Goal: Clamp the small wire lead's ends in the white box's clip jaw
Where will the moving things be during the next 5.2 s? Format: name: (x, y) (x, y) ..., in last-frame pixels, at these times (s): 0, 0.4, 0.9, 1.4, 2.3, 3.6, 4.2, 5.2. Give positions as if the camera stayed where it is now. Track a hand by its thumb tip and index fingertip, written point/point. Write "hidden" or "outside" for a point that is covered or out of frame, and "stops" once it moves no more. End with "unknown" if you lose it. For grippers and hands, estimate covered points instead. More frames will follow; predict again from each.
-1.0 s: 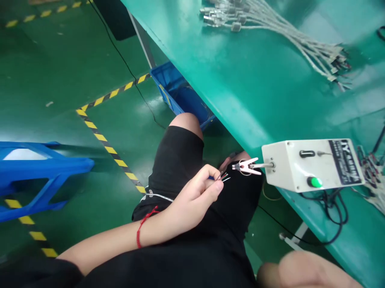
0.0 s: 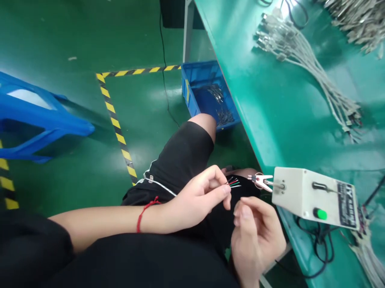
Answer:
small wire lead with colored ends: (230, 184) (233, 191) (232, 196) (230, 197) (232, 183) (239, 167) (240, 166) (241, 172)
left hand: (234, 186)/(225, 191) (238, 200)/(232, 200) (234, 204)/(228, 205) (234, 202)/(227, 205) (238, 183)/(228, 186) (245, 169)/(233, 173) (246, 168)/(236, 172) (248, 177)/(246, 176)
right hand: (243, 209)/(244, 201) (236, 198)/(237, 196) (234, 196)/(235, 206) (239, 192)/(235, 192) (234, 190)/(237, 187) (274, 187)/(261, 175) (270, 188)/(260, 175) (270, 188)/(259, 174)

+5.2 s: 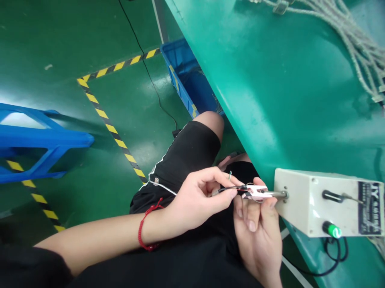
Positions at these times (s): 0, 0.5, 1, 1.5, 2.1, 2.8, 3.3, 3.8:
small wire lead with colored ends: (230, 187) (232, 188) (233, 187) (226, 194) (216, 234) (226, 193) (228, 185) (231, 186)
left hand: (238, 193)/(236, 193) (243, 195)/(233, 195) (242, 194)/(232, 196) (231, 202)/(223, 202) (219, 250)/(212, 244) (230, 202)/(223, 201) (233, 191)/(229, 191) (239, 194)/(236, 194)
right hand: (270, 196)/(256, 180) (283, 232)/(308, 223) (288, 223)/(338, 231) (238, 228)/(247, 215) (224, 240)/(227, 236) (269, 201)/(261, 181) (275, 199)/(261, 182) (276, 196)/(263, 185)

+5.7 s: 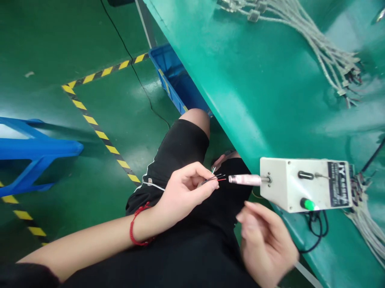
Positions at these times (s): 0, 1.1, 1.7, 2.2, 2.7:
small wire lead with colored ends: (215, 178) (221, 200) (219, 198) (217, 187) (218, 178)
left hand: (222, 184)/(214, 185) (224, 208)/(223, 204) (223, 206)/(225, 205) (220, 194)/(222, 192) (224, 185)/(223, 182)
right hand: (246, 220)/(254, 206) (229, 204)/(229, 201) (238, 192)/(232, 192) (255, 183)/(238, 179) (257, 180)/(245, 175)

